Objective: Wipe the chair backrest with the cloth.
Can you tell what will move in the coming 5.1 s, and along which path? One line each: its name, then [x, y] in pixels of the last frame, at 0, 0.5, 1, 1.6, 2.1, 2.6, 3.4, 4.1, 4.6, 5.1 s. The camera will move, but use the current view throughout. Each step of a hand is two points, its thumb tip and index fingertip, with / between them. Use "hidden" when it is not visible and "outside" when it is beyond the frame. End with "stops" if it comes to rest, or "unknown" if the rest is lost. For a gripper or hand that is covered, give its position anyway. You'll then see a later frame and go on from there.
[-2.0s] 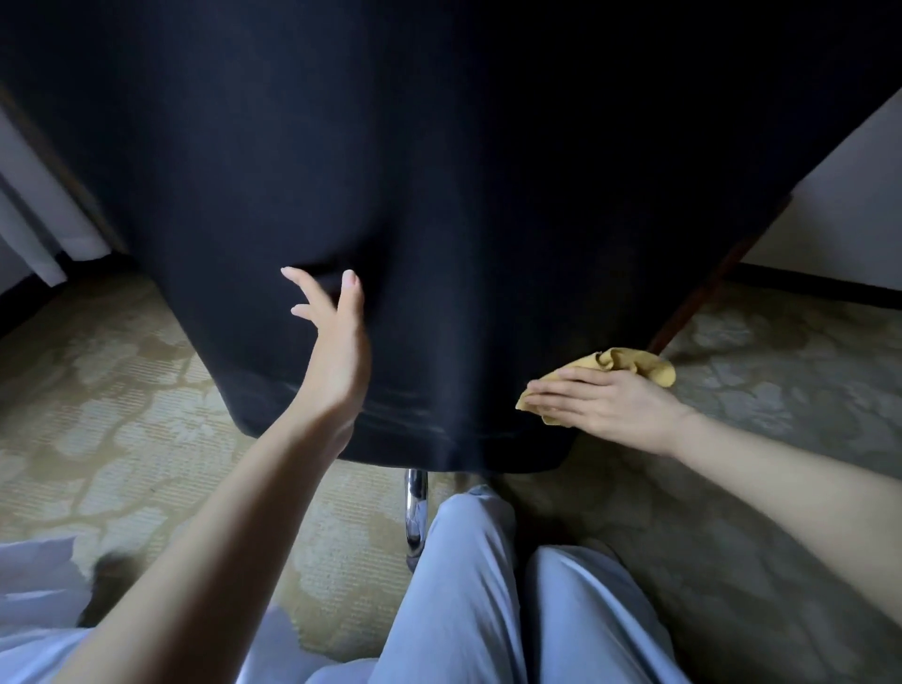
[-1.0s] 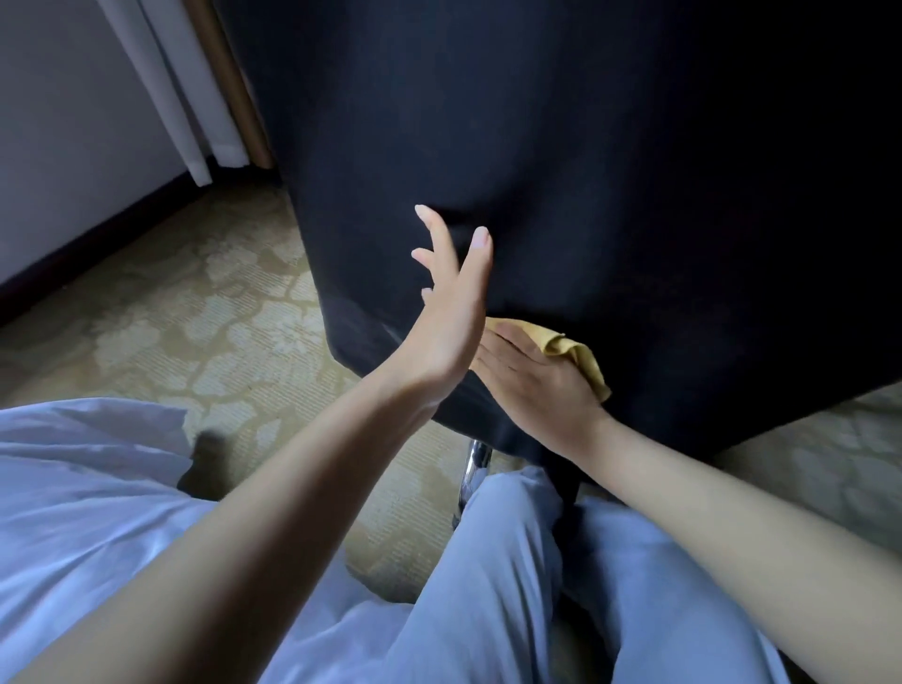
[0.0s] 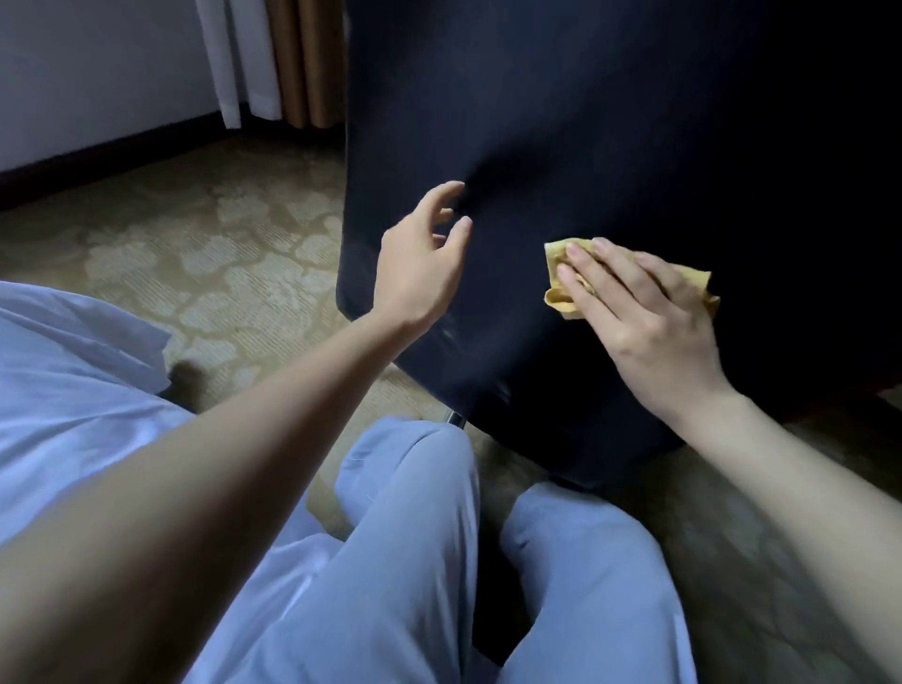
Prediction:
yellow cloth: [624, 279] [440, 260] [538, 381] [569, 285] [504, 388] [621, 438] [467, 227] hidden hidden [415, 309]
black office chair: [592, 212] [517, 238] [538, 246] [569, 252] [538, 270] [574, 257] [548, 245] hidden hidden [545, 241]
left hand: [465, 215]/[459, 175] [341, 263]/[335, 247] [431, 240]/[397, 215] [437, 215]/[407, 207] [418, 202]/[399, 203] [410, 200]/[407, 208] [320, 171]/[349, 187] unknown
right hand: [608, 285]/[573, 256] [410, 281]/[390, 246] [499, 399]/[473, 383] [535, 297]/[512, 278] [481, 416]/[460, 390] [603, 465]/[589, 445] [433, 253]/[420, 236] unknown

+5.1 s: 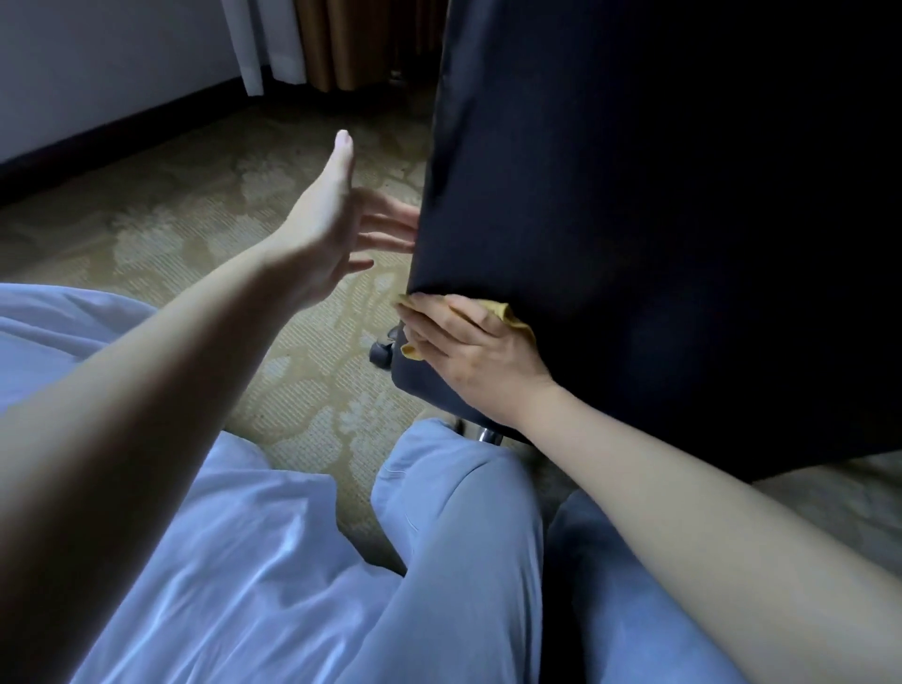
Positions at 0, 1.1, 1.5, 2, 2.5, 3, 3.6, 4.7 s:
yellow cloth: [462, 322] [539, 243] [435, 315] [462, 379] [607, 352] outside [418, 294] [692, 443]
black office chair: [648, 240] [687, 221] [594, 250] [564, 252] [695, 213] [696, 218] [556, 247] [688, 228]
left hand: [344, 140]/[429, 236] [356, 175]/[437, 242] [284, 234]/[351, 273] [363, 180]/[413, 198] [386, 183]/[439, 205] [350, 200]/[413, 215] [293, 283]/[347, 295] [444, 275]/[413, 279]
right hand: [434, 348]/[408, 326] [505, 264]/[461, 227] [402, 343]/[393, 313] [436, 414]/[404, 385] [589, 365]/[568, 349] [460, 22]/outside [389, 331]/[381, 304] [631, 497]/[626, 449]

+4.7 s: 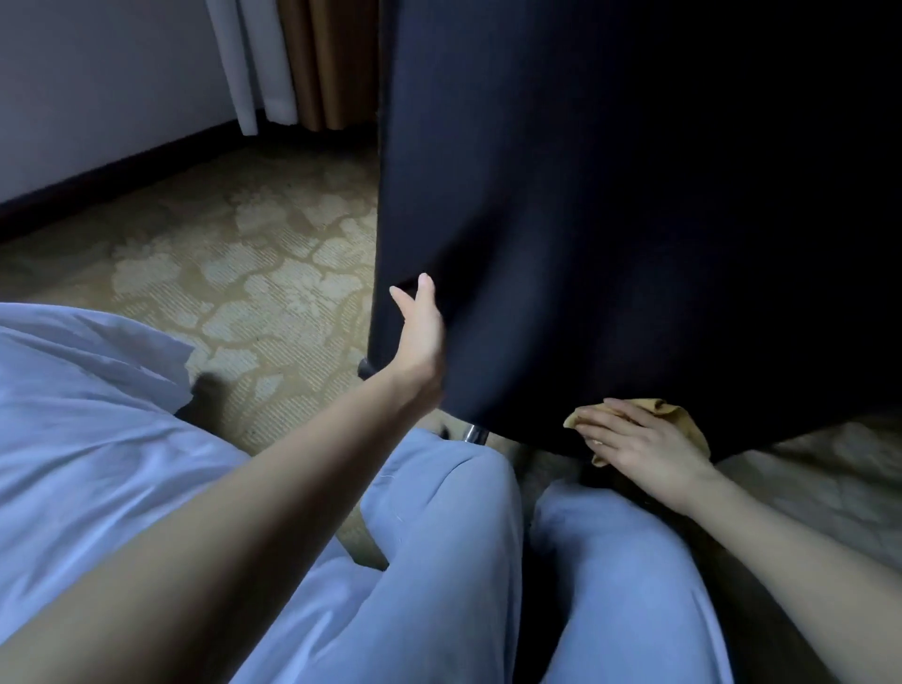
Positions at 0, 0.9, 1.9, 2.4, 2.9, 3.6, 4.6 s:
yellow cloth: [641, 420] [565, 420] [851, 90] hidden hidden hidden outside
black office chair: [620, 233] [597, 262] [763, 201] outside [868, 70] outside [651, 79]
left hand: [418, 278]/[394, 285] [389, 212]/[412, 225] outside unknown
right hand: [589, 468]/[588, 431] [540, 438]/[537, 430] [821, 142]/[751, 181] unknown

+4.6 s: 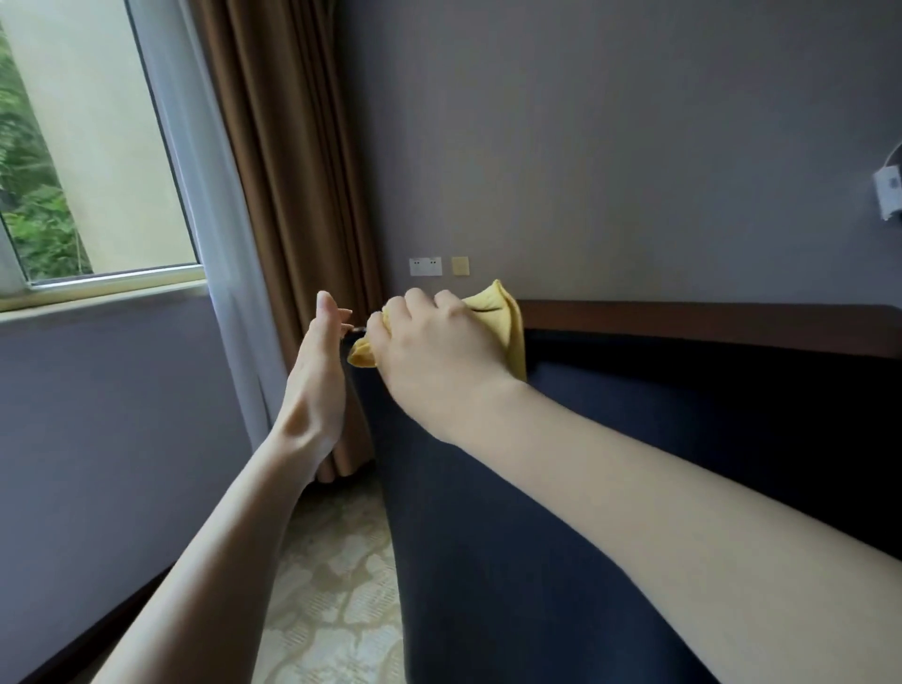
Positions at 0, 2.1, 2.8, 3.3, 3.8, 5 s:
yellow cloth: [458, 322] hidden [600, 660] outside outside [601, 665]
black office chair: [592, 550] hidden [582, 587] [540, 580] [530, 570] [530, 570]

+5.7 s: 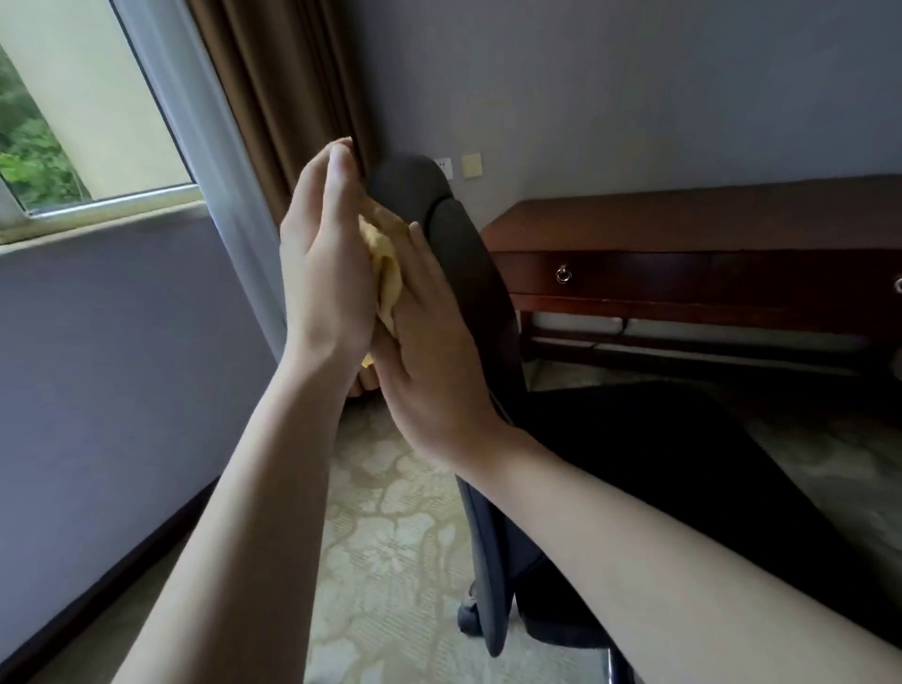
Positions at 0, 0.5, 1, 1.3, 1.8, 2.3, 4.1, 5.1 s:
yellow cloth: [543, 488] [494, 464] [452, 293] [465, 395] [497, 470] [476, 489] [466, 540] [659, 518]
black office chair: [548, 443] [543, 435] [530, 459] [530, 431] [517, 416] [524, 425] [519, 422] [515, 429]

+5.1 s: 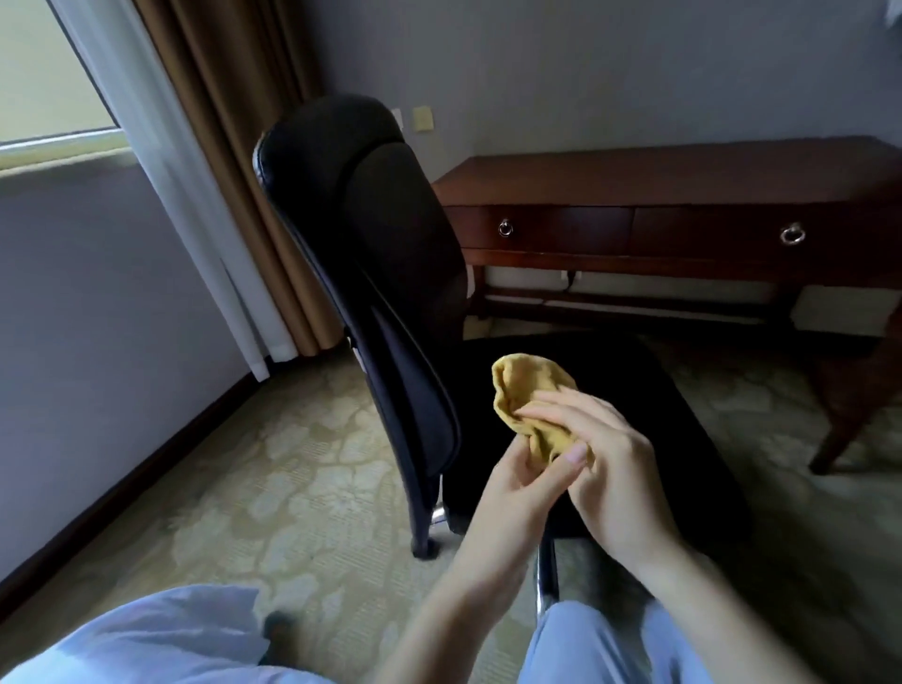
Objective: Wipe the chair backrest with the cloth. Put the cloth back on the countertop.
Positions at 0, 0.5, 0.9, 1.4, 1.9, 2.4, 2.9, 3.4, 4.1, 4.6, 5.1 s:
yellow cloth: [533, 403] [603, 472] [707, 527] [727, 387] [620, 127] [518, 169] [661, 126] [830, 137] outside outside outside
black office chair: [451, 367] [451, 367] [451, 367] [451, 367] [468, 357] [448, 368] [487, 401] [543, 385] [544, 398] [544, 398] hidden
left hand: [586, 450]/[581, 422] [581, 472]/[603, 470] [645, 510]/[690, 497] [699, 370]/[692, 345] [366, 49]/[362, 36] [287, 149]/[266, 146] [394, 153]/[350, 160] [782, 128]/[685, 112] outside outside outside
right hand: [565, 451]/[521, 412] [702, 452]/[677, 419] [726, 522]/[734, 499] [740, 370]/[732, 364] [618, 109]/[623, 92] [507, 146]/[501, 140] [625, 99]/[631, 86] [774, 116]/[792, 104] outside outside outside

